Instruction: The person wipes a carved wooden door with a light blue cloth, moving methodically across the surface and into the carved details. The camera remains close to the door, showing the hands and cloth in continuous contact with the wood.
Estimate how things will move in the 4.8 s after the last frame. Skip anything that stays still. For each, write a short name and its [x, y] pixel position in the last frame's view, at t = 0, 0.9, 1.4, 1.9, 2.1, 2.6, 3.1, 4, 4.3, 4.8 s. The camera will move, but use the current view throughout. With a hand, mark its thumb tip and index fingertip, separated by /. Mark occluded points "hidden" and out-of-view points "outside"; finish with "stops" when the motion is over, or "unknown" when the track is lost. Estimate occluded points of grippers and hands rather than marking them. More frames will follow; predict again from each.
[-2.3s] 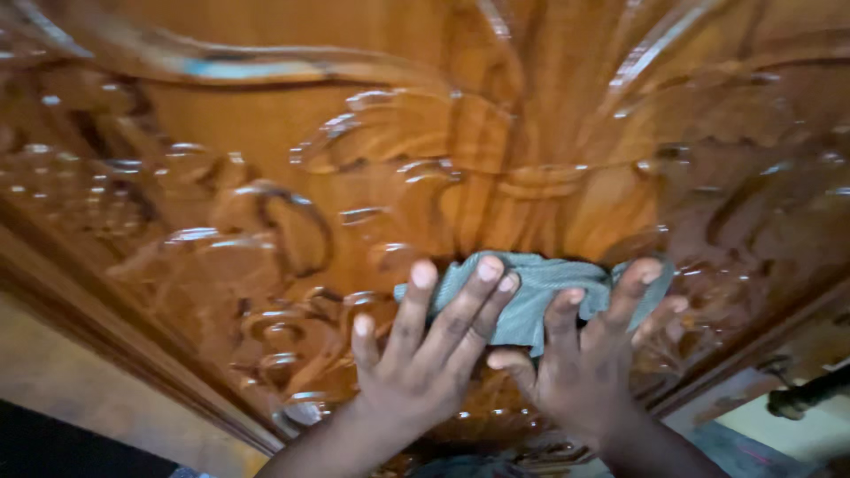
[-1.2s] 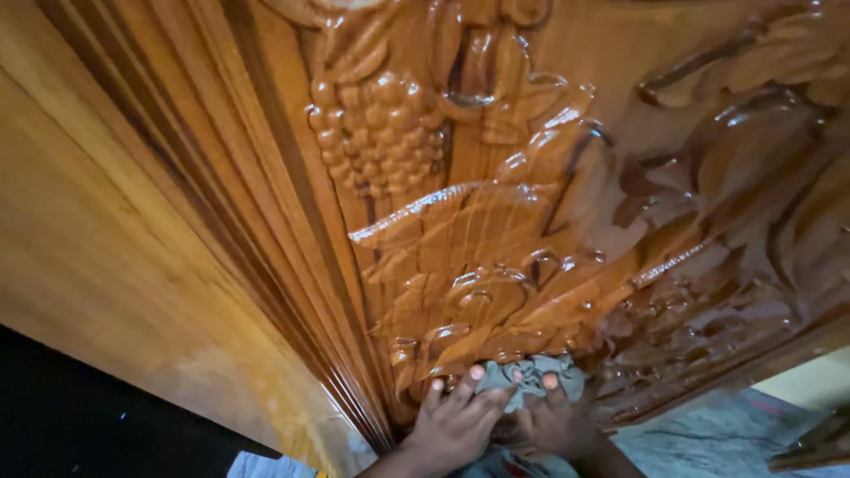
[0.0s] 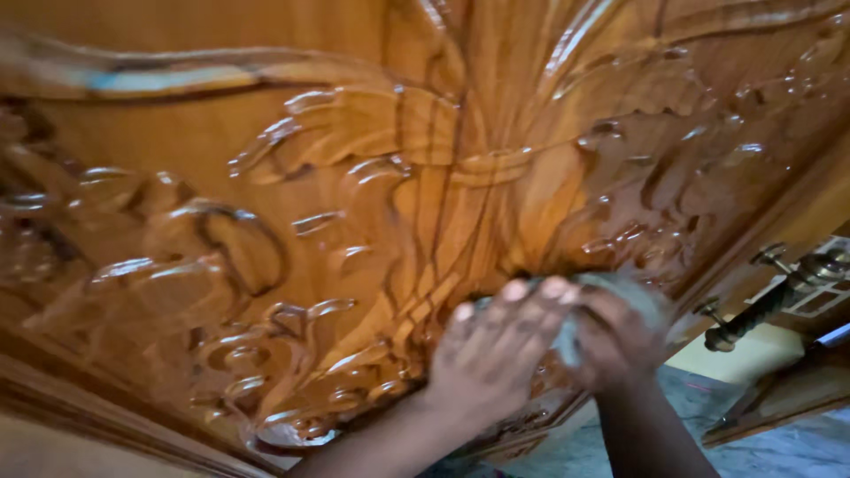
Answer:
light blue cloth: [582, 308] [588, 375] [589, 421] [592, 424] [580, 419] [552, 425] [552, 310] [595, 356] [650, 281] [636, 276]
left hand: [530, 336]/[559, 290] [554, 365]/[550, 329] [546, 417]/[528, 393] [513, 466]/[536, 418] [463, 444]/[488, 403] [429, 473]/[454, 462] [488, 354]/[457, 303] [585, 397]/[601, 349] [625, 340]/[647, 290] [617, 330]/[631, 285]
right hand: [541, 337]/[559, 312] [666, 355]/[648, 330] [634, 424]/[624, 371] [662, 386]/[660, 364] [669, 399]/[658, 386] [732, 399]/[668, 379] [632, 289]/[639, 269] [570, 381]/[584, 343] [630, 311]/[656, 277] [609, 304]/[638, 268]

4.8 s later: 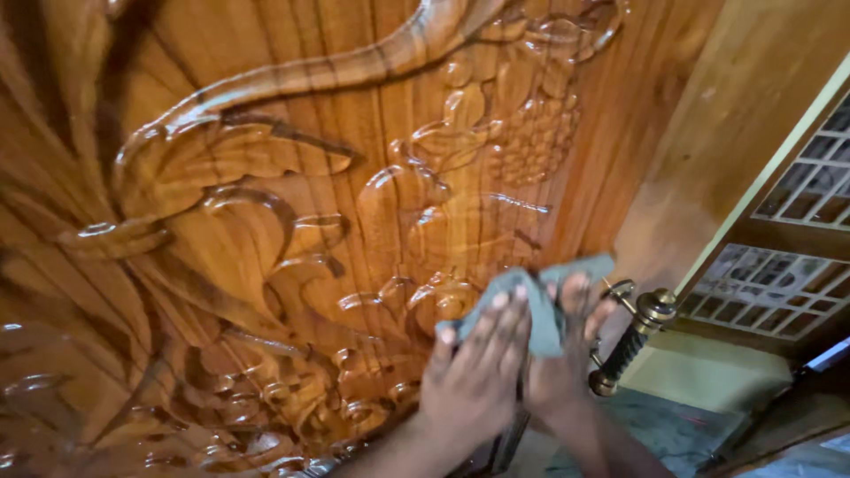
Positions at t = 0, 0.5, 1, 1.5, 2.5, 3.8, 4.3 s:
light blue cloth: [534, 303] [531, 359] [549, 374] [529, 363] [341, 391] outside outside
left hand: [506, 359]/[513, 313] [516, 401]/[523, 363] [542, 406]/[548, 368] [513, 397]/[524, 364] [355, 422]/[320, 384] outside outside
right hand: [527, 332]/[546, 293] [513, 373]/[522, 342] [509, 381]/[541, 358] [516, 388]/[563, 338] [363, 463]/[381, 366] outside outside

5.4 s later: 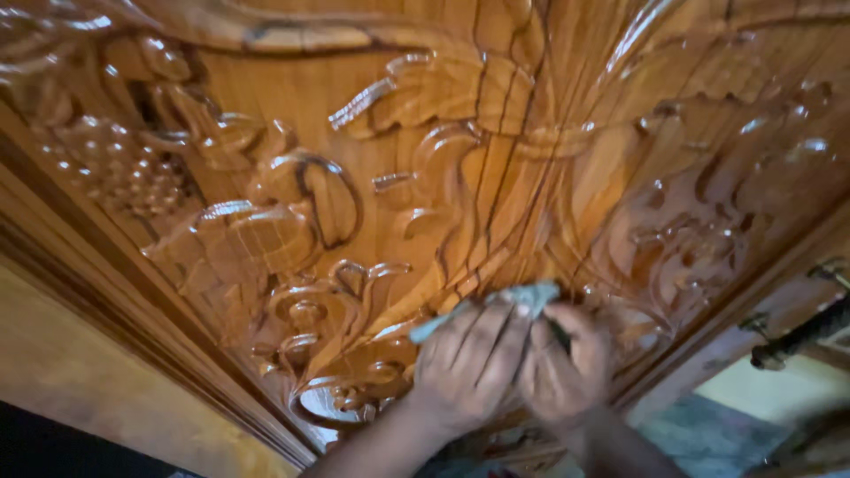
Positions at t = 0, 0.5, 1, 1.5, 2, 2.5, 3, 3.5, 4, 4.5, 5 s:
light blue cloth: [511, 303] [492, 379] [496, 370] [499, 387] [519, 383] [571, 329] [559, 344] [473, 352] [471, 374] [474, 372] [518, 347]
left hand: [515, 340]/[514, 311] [483, 416]/[491, 391] [495, 413]/[500, 383] [494, 420]/[499, 398] [517, 418]/[528, 390] [571, 367]/[576, 348] [551, 390]/[562, 366] [465, 392]/[467, 379] [458, 413]/[467, 391] [466, 403]/[469, 394] [502, 397]/[511, 378]
right hand: [537, 328]/[539, 311] [509, 399]/[508, 388] [515, 396]/[517, 382] [511, 406]/[507, 403] [540, 396]/[533, 390] [576, 347]/[577, 340] [561, 362]/[563, 358] [493, 372]/[485, 354] [480, 398]/[481, 388] [483, 386]/[483, 376] [523, 377]/[526, 364]

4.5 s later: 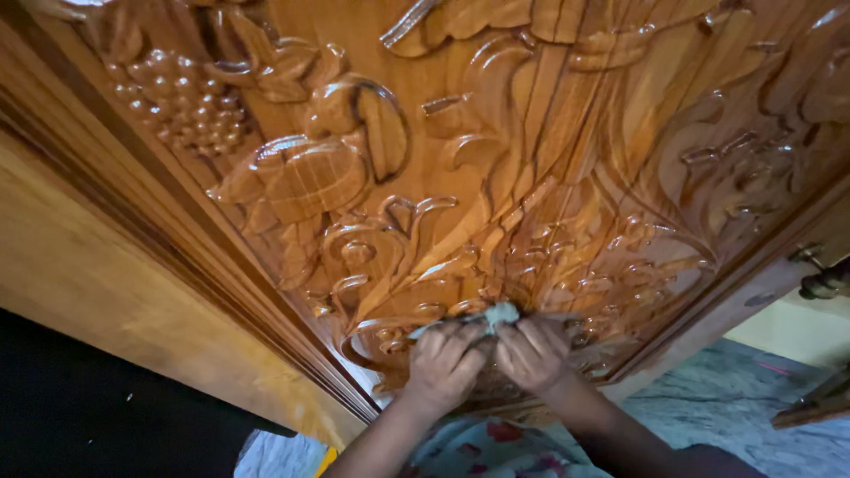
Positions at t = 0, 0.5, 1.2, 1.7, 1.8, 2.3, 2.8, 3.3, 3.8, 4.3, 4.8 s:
light blue cloth: [491, 319] [537, 294] [554, 319] [672, 250] [653, 197] [608, 269] [544, 275] [568, 207] [527, 296] [531, 235] [519, 311]
left hand: [483, 349]/[486, 340] [520, 343]/[529, 324] [549, 357]/[553, 342] [646, 301]/[662, 291] [610, 260]/[636, 218] [591, 309]/[609, 288] [547, 312]/[547, 283] [549, 258]/[557, 218] [510, 332]/[522, 301] [506, 271]/[512, 255] [504, 333]/[504, 325]
right hand: [501, 332]/[501, 323] [542, 323]/[545, 310] [562, 336]/[566, 337] [696, 278]/[710, 273] [665, 236]/[676, 215] [640, 300]/[635, 284] [571, 314]/[564, 279] [571, 261]/[573, 221] [531, 328]/[524, 302] [517, 261]/[510, 239] [521, 335]/[511, 315]

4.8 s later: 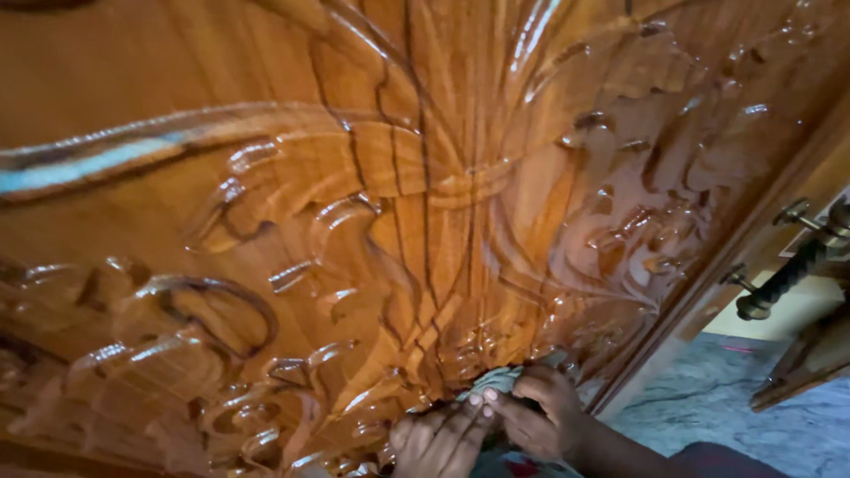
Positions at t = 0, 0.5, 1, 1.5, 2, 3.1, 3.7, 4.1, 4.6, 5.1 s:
light blue cloth: [495, 384] [544, 276] [560, 313] [639, 207] [670, 264] [606, 302] [542, 315] [512, 343] [401, 320] [380, 364]
left hand: [485, 413]/[483, 406] [542, 314]/[531, 311] [566, 348]/[558, 347] [635, 253]/[638, 243] [681, 304]/[685, 282] [610, 349]/[615, 323] [476, 369]/[496, 350] [491, 386]/[494, 351] [353, 385]/[350, 352] [342, 438]/[348, 411]
right hand: [502, 408]/[488, 390] [547, 294]/[552, 287] [573, 319]/[572, 311] [637, 226]/[649, 213] [643, 280]/[677, 265] [607, 320]/[614, 313] [603, 296]/[604, 298] [501, 379]/[511, 343] [402, 364]/[404, 305] [378, 396]/[374, 368]

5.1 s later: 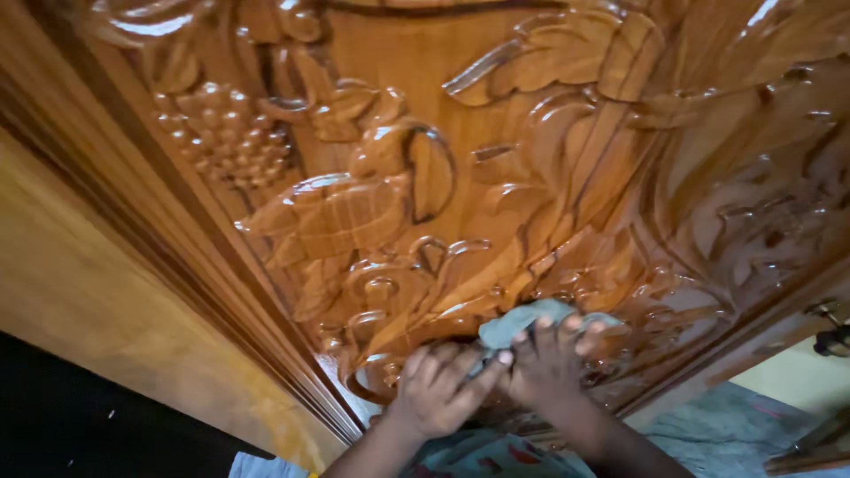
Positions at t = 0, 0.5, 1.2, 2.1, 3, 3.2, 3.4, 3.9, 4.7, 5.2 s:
light blue cloth: [525, 324] [367, 328] [468, 270] [626, 286] [742, 246] [716, 286] [668, 290] [573, 281] [351, 335] [503, 315]
left hand: [488, 379]/[504, 357] [362, 388]/[352, 383] [464, 327]/[449, 275] [637, 323]/[627, 300] [731, 289]/[745, 254] [701, 329]/[710, 296] [656, 344]/[655, 309] [545, 323]/[545, 300] [417, 413]/[381, 373] [531, 392]/[506, 330]
right hand: [500, 354]/[516, 326] [400, 335]/[391, 288] [466, 332]/[483, 267] [650, 311]/[650, 290] [765, 261]/[758, 253] [727, 299]/[727, 297] [685, 311]/[680, 296] [578, 326]/[579, 282] [371, 385]/[351, 348] [514, 349]/[511, 339]

